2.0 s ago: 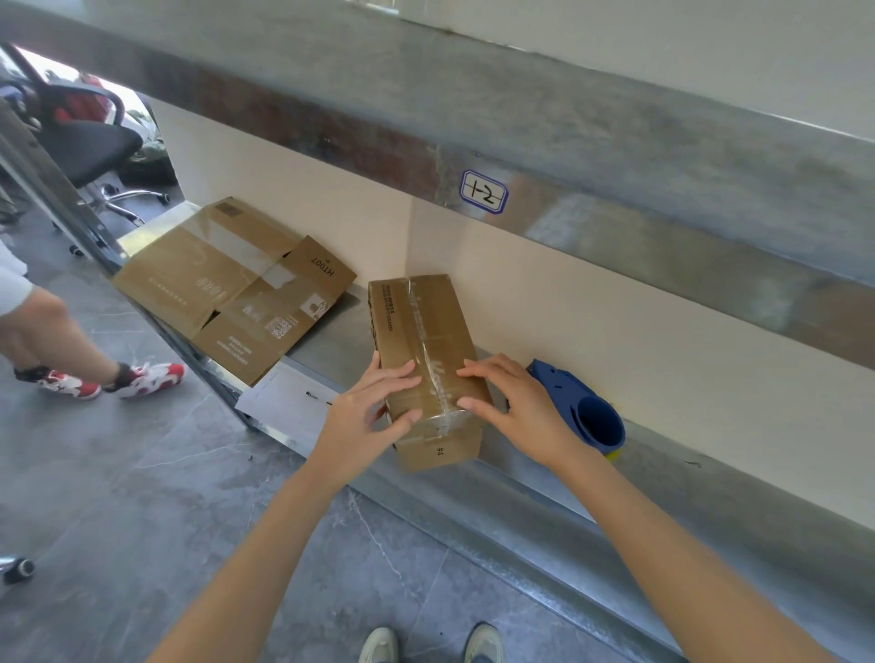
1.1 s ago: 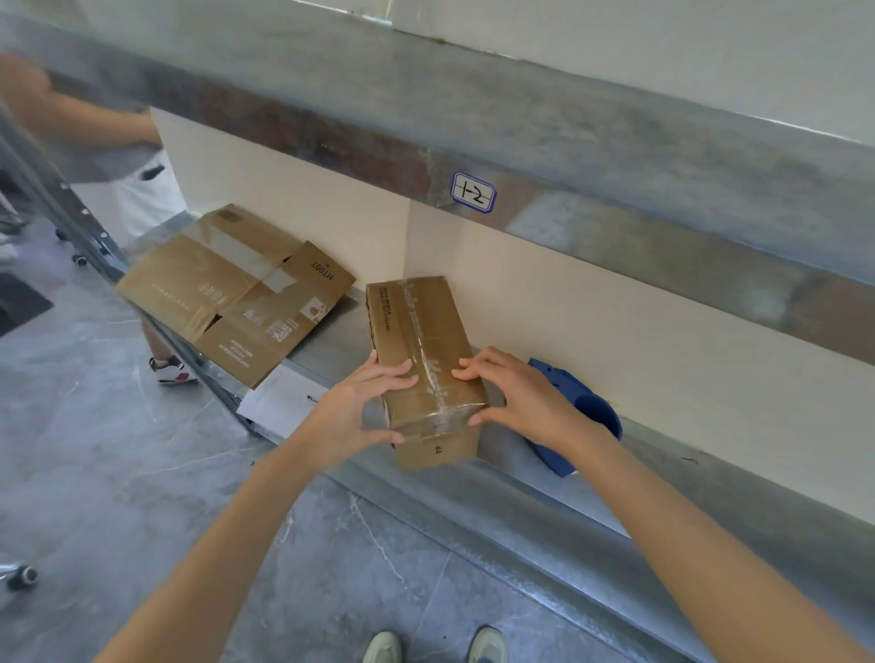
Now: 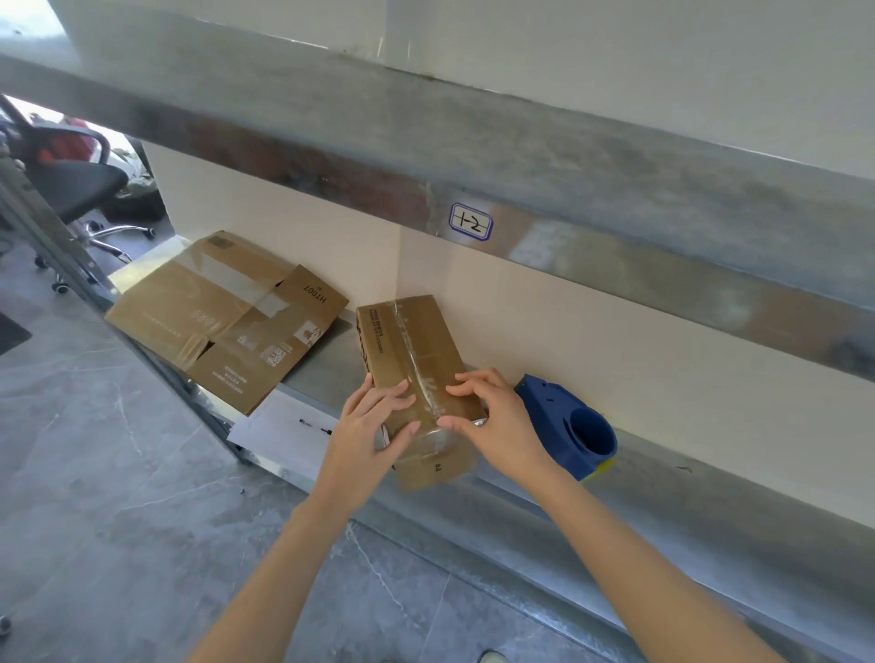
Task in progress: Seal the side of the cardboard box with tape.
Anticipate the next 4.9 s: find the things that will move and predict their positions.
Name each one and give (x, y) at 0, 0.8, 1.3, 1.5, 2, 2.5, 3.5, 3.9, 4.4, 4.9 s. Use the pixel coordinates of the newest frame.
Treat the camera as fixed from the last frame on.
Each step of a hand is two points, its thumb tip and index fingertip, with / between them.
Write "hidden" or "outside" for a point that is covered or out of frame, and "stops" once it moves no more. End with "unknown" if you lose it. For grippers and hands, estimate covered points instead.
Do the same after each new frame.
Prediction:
small Kasimir cardboard box: (416, 385) (410, 386) (397, 373) stops
left hand: (417, 420)/(416, 399) (382, 405)/(371, 312) (379, 387)/(349, 323) (366, 380)/(330, 319) (327, 384)/(324, 333) (330, 383)/(330, 333) (362, 385)/(342, 313) (363, 390)/(341, 316) (355, 398)/(325, 328) (347, 413)/(319, 366)
right hand: (437, 417)/(446, 391) (471, 407)/(457, 368) (430, 407)/(478, 341) (419, 410)/(476, 339) (432, 406)/(471, 341) (450, 399)/(477, 344) (418, 395)/(470, 326) (420, 407)/(466, 335) (424, 412)/(474, 337) (422, 429)/(468, 371)

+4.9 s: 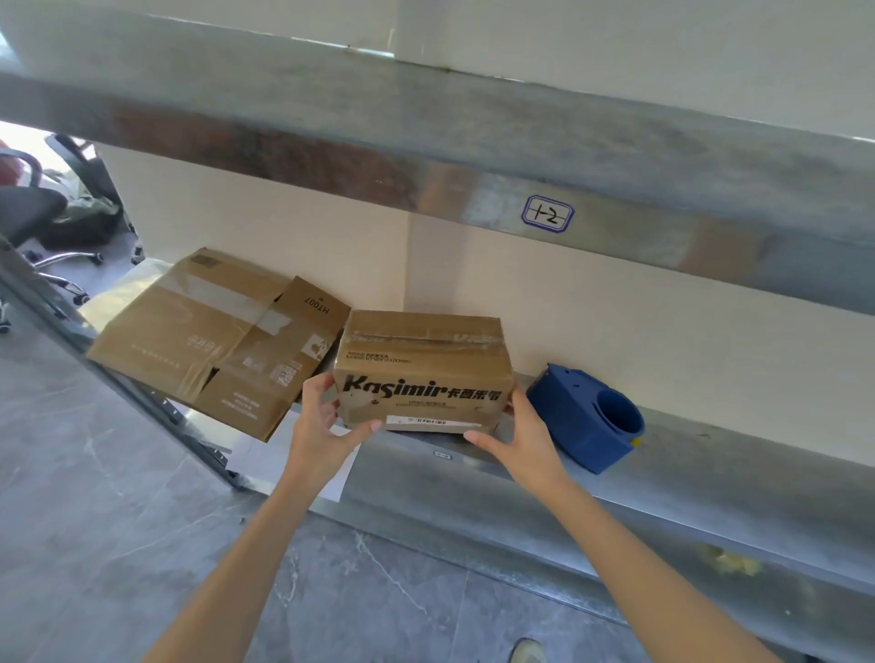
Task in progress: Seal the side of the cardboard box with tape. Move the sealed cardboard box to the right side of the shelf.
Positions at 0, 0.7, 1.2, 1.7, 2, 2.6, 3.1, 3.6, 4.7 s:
small Kasimir cardboard box: (422, 373) (425, 380) (420, 382) (441, 346) (537, 338) outside outside outside outside
left hand: (378, 425)/(342, 380) (377, 409)/(335, 349) (328, 411)/(335, 348) (390, 386)/(353, 304) (501, 376)/(473, 286) outside outside outside (742, 536)/(628, 460)
right hand: (460, 431)/(496, 367) (471, 402)/(518, 337) (486, 405)/(493, 357) (507, 387)/(549, 317) (626, 395)/(688, 317) outside outside outside (781, 454)/(751, 385)

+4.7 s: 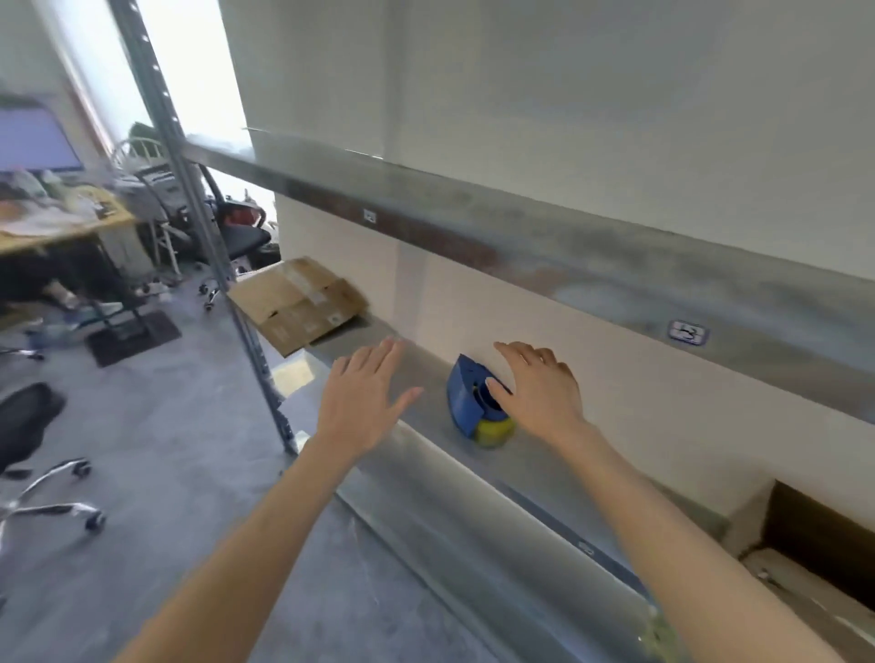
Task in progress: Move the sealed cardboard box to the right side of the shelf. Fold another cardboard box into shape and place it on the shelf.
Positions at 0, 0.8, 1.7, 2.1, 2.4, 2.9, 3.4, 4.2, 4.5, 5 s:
cardboard box with barcode and white strip: (297, 303) (297, 303) (297, 303) (291, 303) (287, 294) (303, 280) (354, 298) (344, 293) (341, 295) (347, 302)
left hand: (418, 383)/(393, 346) (270, 293)/(271, 268) (277, 282)/(282, 261) (271, 281)/(279, 262) (269, 276)/(278, 254) (282, 271)/(289, 235) (330, 308)/(326, 270) (319, 284)/(320, 247) (318, 269)/(326, 255) (325, 271)/(340, 256)
right hand: (492, 377)/(499, 341) (327, 297)/(347, 269) (308, 297)/(334, 286) (300, 301)/(340, 306) (288, 284)/(339, 300) (303, 285)/(363, 283) (345, 329)/(410, 279) (349, 305)/(411, 277) (380, 278)/(412, 273) (381, 294)/(398, 276)

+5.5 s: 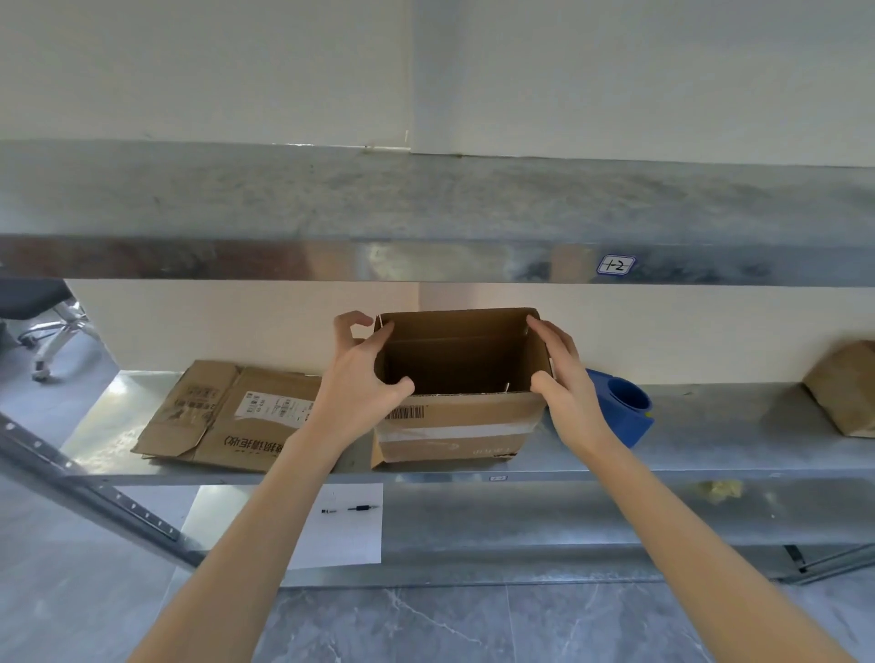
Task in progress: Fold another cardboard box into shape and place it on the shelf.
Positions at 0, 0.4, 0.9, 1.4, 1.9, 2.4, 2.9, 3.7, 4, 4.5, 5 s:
left hand: (406, 377)/(389, 324) (420, 377)/(394, 322) (427, 370)/(392, 313) (418, 378)/(387, 333) (439, 388)/(416, 330) (411, 385)/(397, 338) (408, 379)/(395, 306) (397, 392)/(398, 360) (414, 390)/(411, 362) (460, 389)/(459, 361) (466, 387)/(465, 372)
right hand: (533, 379)/(525, 320) (531, 379)/(529, 318) (515, 382)/(504, 322) (504, 388)/(500, 311) (500, 373)/(504, 316) (501, 380)/(521, 316) (499, 374)/(515, 314) (475, 418)/(477, 364) (489, 388)/(488, 368) (490, 389)/(490, 365) (537, 386)/(536, 354)

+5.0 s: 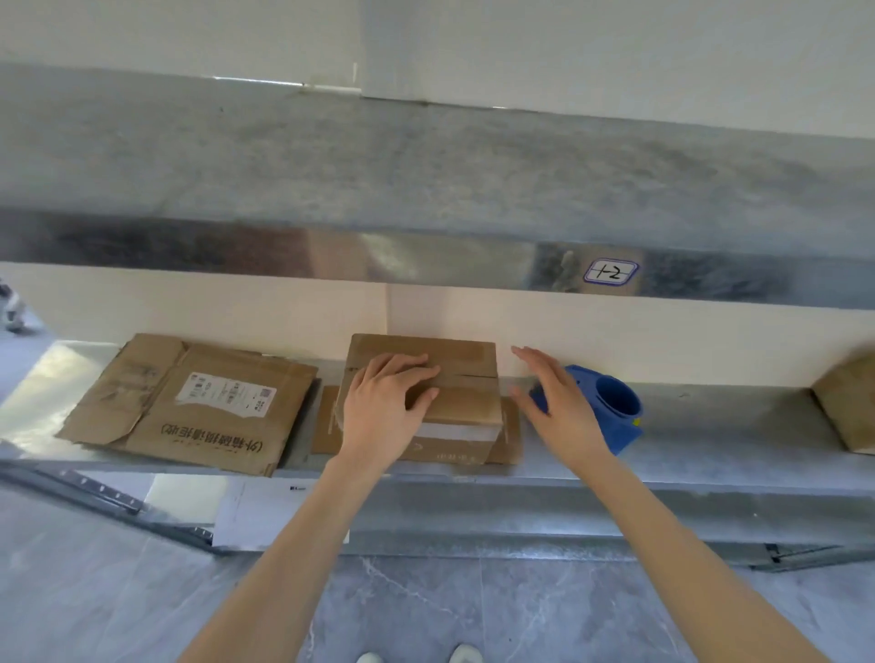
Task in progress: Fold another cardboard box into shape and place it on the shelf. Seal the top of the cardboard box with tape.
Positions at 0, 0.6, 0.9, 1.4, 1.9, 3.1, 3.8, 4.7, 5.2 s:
blue tape dispenser: (597, 407) (583, 409) (586, 407) (583, 406) (591, 405) (437, 371) stops
left hand: (432, 386)/(433, 368) (432, 385)/(432, 371) (430, 385)/(432, 372) (429, 386)/(432, 372) (377, 381)/(400, 357) (386, 398)/(388, 367) (379, 394)/(382, 363) (371, 373)/(378, 345) (386, 345)/(416, 316)
right hand: (513, 388)/(515, 350) (570, 412)/(575, 370) (567, 411)/(568, 364) (569, 409)/(565, 361) (579, 409)/(575, 366) (436, 378)/(429, 324) (431, 381)/(413, 325) (439, 392)/(422, 333) (441, 395)/(420, 336)

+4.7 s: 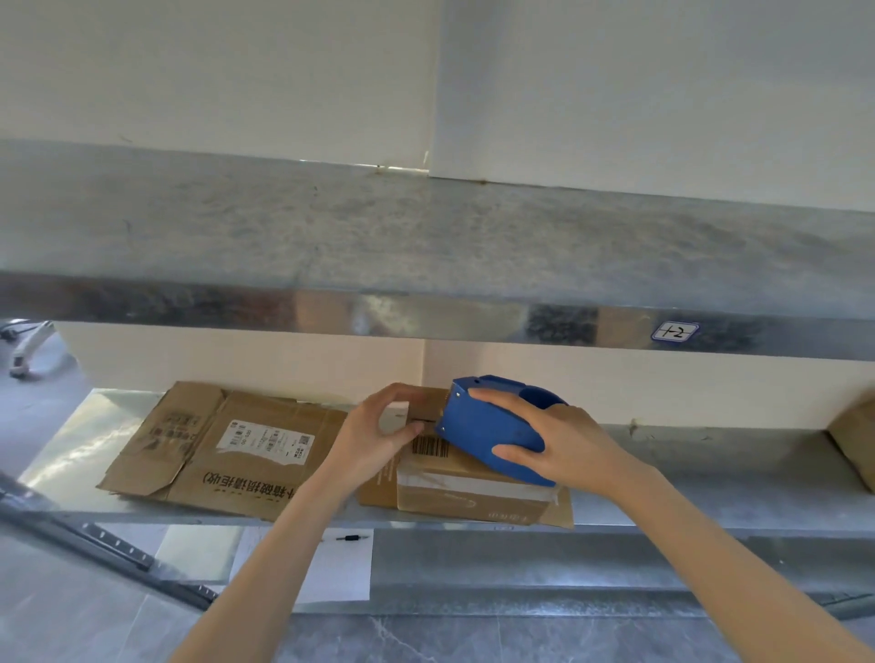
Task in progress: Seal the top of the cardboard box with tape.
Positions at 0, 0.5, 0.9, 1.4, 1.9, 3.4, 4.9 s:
blue tape dispenser: (502, 428) (506, 425) (498, 425) (553, 433) (563, 446) (566, 424) (566, 426)
left hand: (420, 421)/(427, 393) (436, 393)/(465, 366) (424, 391)/(432, 388) (387, 398)/(377, 388) (399, 431)/(390, 409) (399, 403)/(390, 412) (402, 419)/(390, 426)
right hand: (492, 439)/(479, 382) (498, 442)/(482, 386) (493, 440)/(478, 384) (548, 442)/(528, 383) (550, 440)/(534, 394) (530, 405)/(508, 394) (530, 406)/(507, 394)

